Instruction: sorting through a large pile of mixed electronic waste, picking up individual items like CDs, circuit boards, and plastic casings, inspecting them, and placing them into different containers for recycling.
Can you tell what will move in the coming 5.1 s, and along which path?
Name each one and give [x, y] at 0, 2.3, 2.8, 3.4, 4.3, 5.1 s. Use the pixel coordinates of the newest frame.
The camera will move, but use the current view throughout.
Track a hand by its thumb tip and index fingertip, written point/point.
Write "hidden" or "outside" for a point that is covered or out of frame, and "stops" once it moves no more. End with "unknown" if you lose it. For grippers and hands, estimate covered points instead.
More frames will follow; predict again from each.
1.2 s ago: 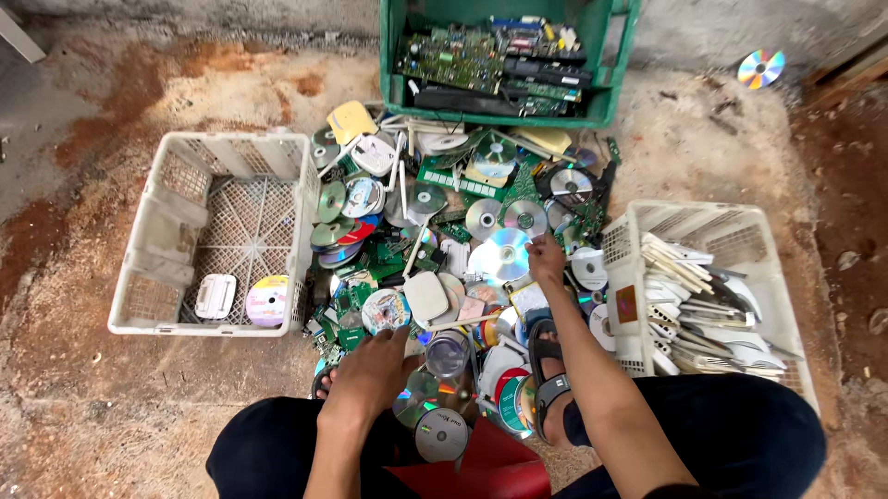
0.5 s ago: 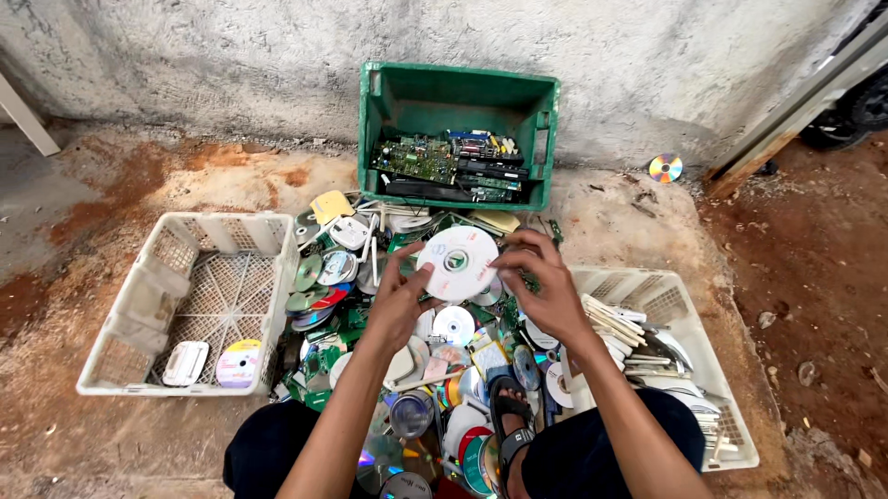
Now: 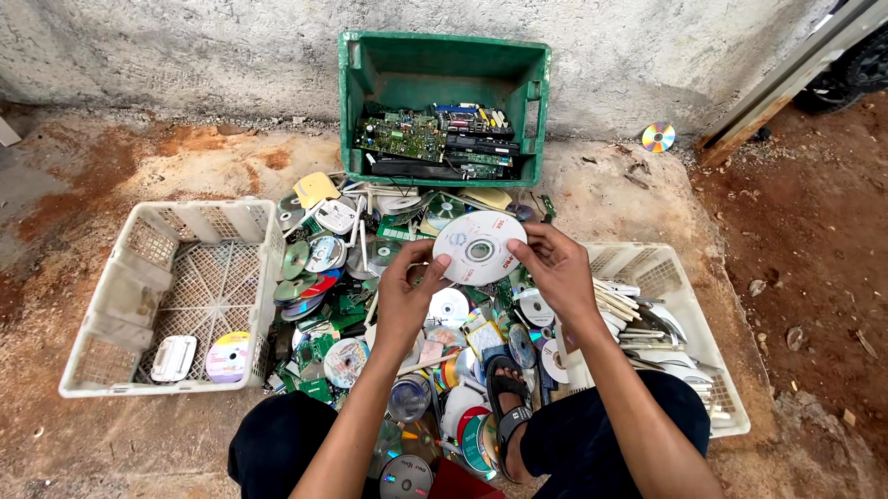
white CD with red logo: [480, 248] [225, 351] [236, 356] stops
blue CD with temple picture: [447, 308] [447, 308] [447, 308] [451, 305] [476, 256] [478, 254]
left hand: [445, 256]/[441, 244] [466, 449]/[453, 428] [423, 431]/[424, 417] [437, 387]/[427, 364] [440, 271]/[438, 261] [440, 268]/[436, 258]
right hand: [511, 246]/[514, 229] [225, 342]/[206, 336] [462, 314]/[471, 298] [466, 308]/[469, 304] [522, 260]/[520, 249] [516, 249]/[517, 238]

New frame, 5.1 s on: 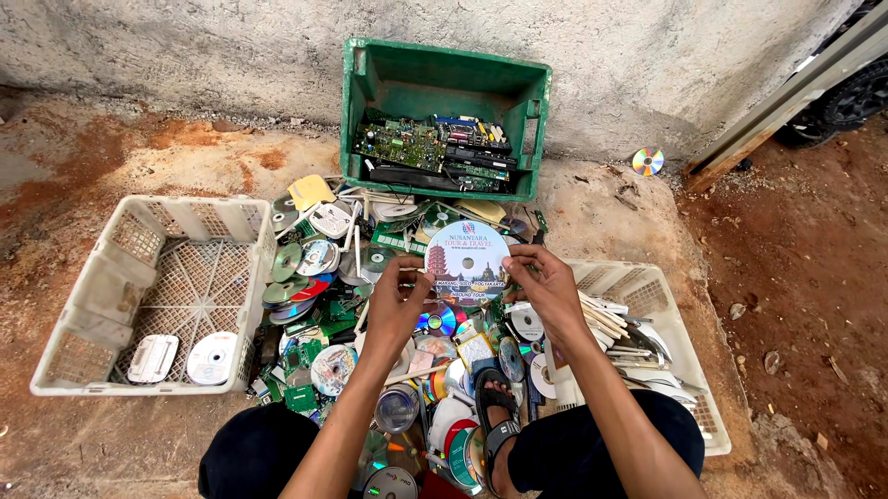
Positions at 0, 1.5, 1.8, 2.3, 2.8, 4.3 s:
blue CD with temple picture: [468, 263] [387, 277] [259, 310] [201, 355] [208, 357] [219, 358]
left hand: [430, 276]/[426, 266] [366, 313]/[360, 304] [283, 363]/[279, 366] [334, 373]/[342, 362] [329, 377]/[338, 366] [403, 330]/[401, 333]
right hand: [506, 261]/[507, 250] [413, 260]/[411, 243] [271, 290]/[267, 278] [203, 337]/[189, 338] [219, 353]/[188, 337] [474, 322]/[456, 310]

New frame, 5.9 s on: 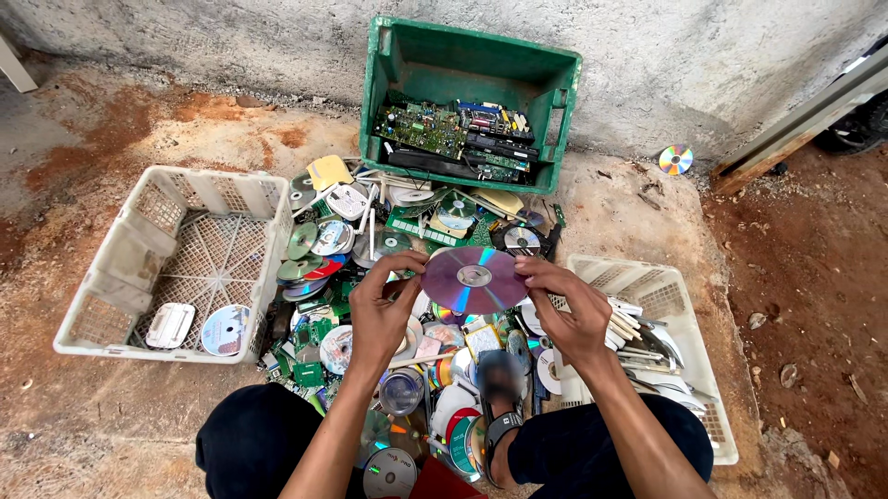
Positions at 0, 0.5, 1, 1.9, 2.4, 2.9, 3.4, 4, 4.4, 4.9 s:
gold Maxell DVD: [475, 279] [479, 264] [476, 263] [247, 289] [227, 330] stops
gold CD with handwriting: hidden hidden [452, 309] [452, 309] [452, 309] [452, 309] [452, 309] [445, 292] [455, 271] [462, 280]
left hand: [423, 273]/[422, 269] [441, 272]/[434, 263] [430, 269]/[427, 266] [352, 376]/[356, 378] [346, 399]/[341, 402] [297, 388]/[293, 396] [298, 382]/[295, 382] [336, 354]/[333, 353] [370, 321]/[366, 319] [432, 282]/[434, 279]
right hand: [519, 276]/[520, 282] [517, 268]/[522, 257] [510, 255]/[509, 241] [266, 270]/[268, 265] [245, 342]/[218, 304] [273, 311]/[267, 295] [448, 328]/[461, 292] [458, 305]/[458, 302] [478, 269]/[475, 263] [490, 269]/[496, 252]

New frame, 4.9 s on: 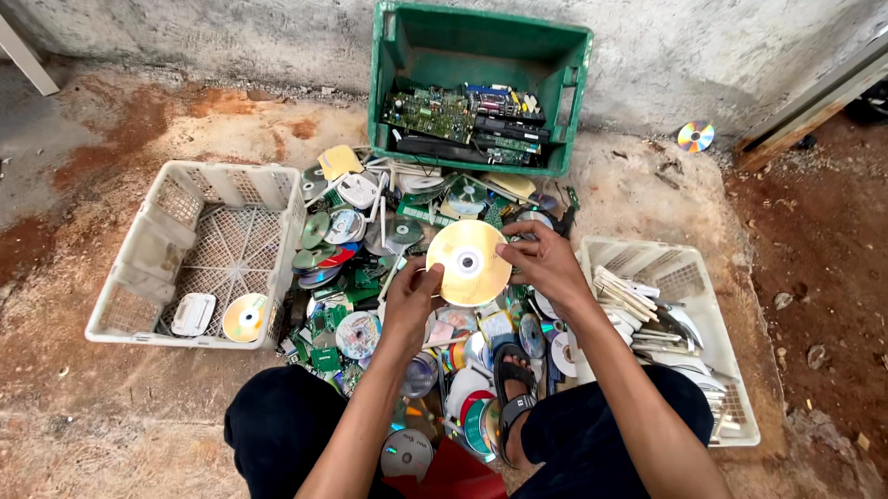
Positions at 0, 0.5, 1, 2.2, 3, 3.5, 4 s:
gold CD with handwriting: [468, 262] [476, 239] [470, 222] [483, 225] [277, 275] [241, 312] [234, 307]
left hand: [438, 266]/[441, 262] [437, 251]/[443, 247] [430, 239]/[427, 224] [444, 246]/[442, 239] [389, 334]/[393, 332] unknown
right hand: [495, 251]/[502, 233] [509, 253]/[510, 245] [507, 230]/[520, 218] [526, 222]/[527, 214] [299, 256]/[301, 251] [253, 304]/[241, 291] [243, 308]/[226, 292]

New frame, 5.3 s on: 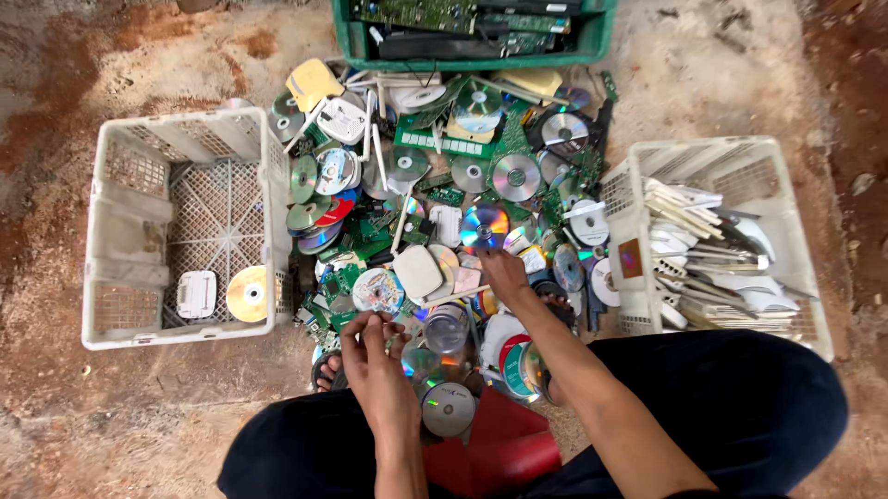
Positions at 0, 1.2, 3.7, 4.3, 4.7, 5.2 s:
gold DVD with green print: [484, 229] [531, 224] [252, 288] stops
white CD with small colorful markings: hidden [485, 226] [485, 226] [485, 226] [485, 224] [458, 219]
left hand: [370, 322]/[375, 321] [472, 241]/[470, 223] [426, 408]/[421, 395] [447, 395]/[418, 367] [447, 385]/[436, 336] [435, 308]/[413, 279]
right hand: [493, 265]/[479, 249] [579, 234]/[590, 219] [250, 275]/[222, 265] [459, 247]/[489, 220] [478, 231]/[477, 233] [483, 207]/[484, 202]

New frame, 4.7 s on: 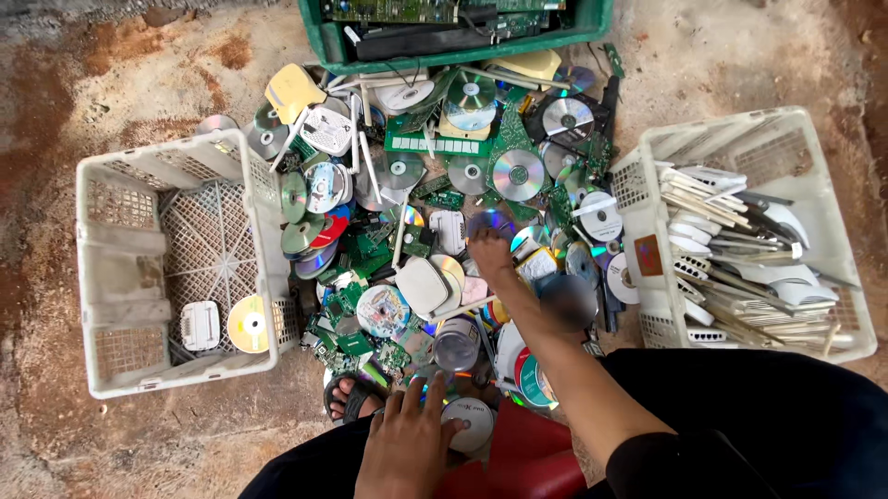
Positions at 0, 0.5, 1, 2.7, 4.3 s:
white CD with small colorful markings: [490, 230] [458, 239] [544, 251] [525, 214] [226, 336]
left hand: [459, 428]/[444, 374] [436, 366]/[410, 330] [471, 313]/[479, 275] [493, 367]/[478, 318] [476, 478]/[467, 467]
right hand: [483, 239]/[482, 241] [485, 226]/[485, 218] [610, 245]/[599, 212] [604, 214]/[598, 191] [235, 324]/[220, 317]

